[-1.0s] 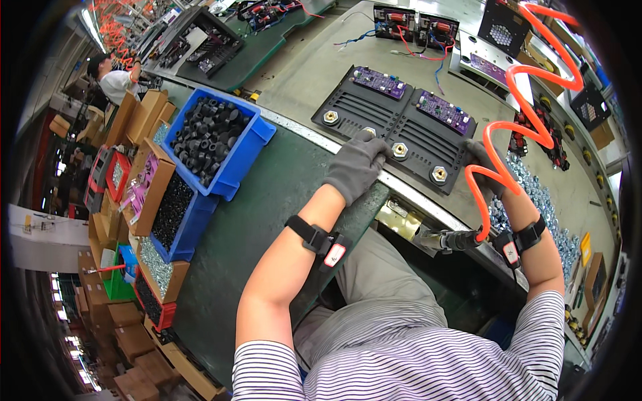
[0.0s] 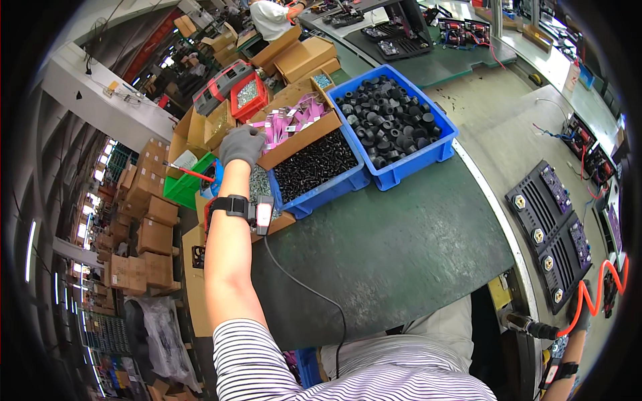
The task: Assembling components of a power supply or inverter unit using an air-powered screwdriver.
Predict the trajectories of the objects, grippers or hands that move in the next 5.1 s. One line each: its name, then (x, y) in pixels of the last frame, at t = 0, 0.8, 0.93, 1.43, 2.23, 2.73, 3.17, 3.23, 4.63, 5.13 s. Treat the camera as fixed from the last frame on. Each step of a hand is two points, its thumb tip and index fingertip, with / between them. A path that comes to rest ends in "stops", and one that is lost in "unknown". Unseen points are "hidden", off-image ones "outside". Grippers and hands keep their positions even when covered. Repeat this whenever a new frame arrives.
pink-sleeved bent metal busbar: hidden (249, 154) (248, 153) (297, 112) (545, 230) (554, 224) (556, 221) (558, 221) (551, 231) (551, 231)
pink-sleeved bent metal busbar: hidden hidden hidden hidden hidden hidden hidden hidden (285, 112) (310, 89)
silver hex bolt: hidden hidden hidden hidden (561, 259) hidden hidden hidden (542, 246) (542, 246)
left hand: (263, 135)/(253, 131) (250, 140)/(255, 140) (246, 140)/(251, 143) (301, 111)/(309, 115) (545, 227)/(541, 217) (548, 228)/(545, 217) (553, 227)/(549, 215) (554, 226)/(550, 214) (296, 123)/(287, 120) (306, 104)/(305, 104)
right hand: (582, 293)/(584, 284) (583, 302)/(583, 290) (584, 302)/(583, 290) (586, 297)/(585, 286) (563, 268)/(563, 254) (545, 248)/(543, 237) (547, 244)/(547, 234) (545, 242)/(545, 231) (580, 292)/(578, 279) (578, 292)/(578, 277)

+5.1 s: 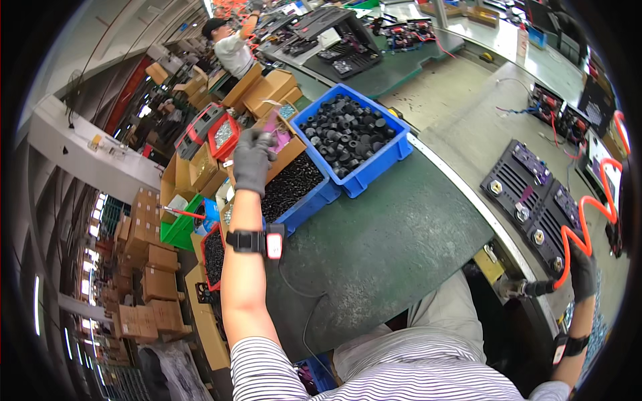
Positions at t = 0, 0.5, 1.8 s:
pink-sleeved bent metal busbar: (271, 122) (506, 213) (570, 245)
left hand: (269, 136)/(269, 136) (503, 210)/(501, 208) (570, 249)/(566, 239)
right hand: (576, 246)/(572, 232) (576, 272)/(576, 258) (563, 268)/(565, 259)

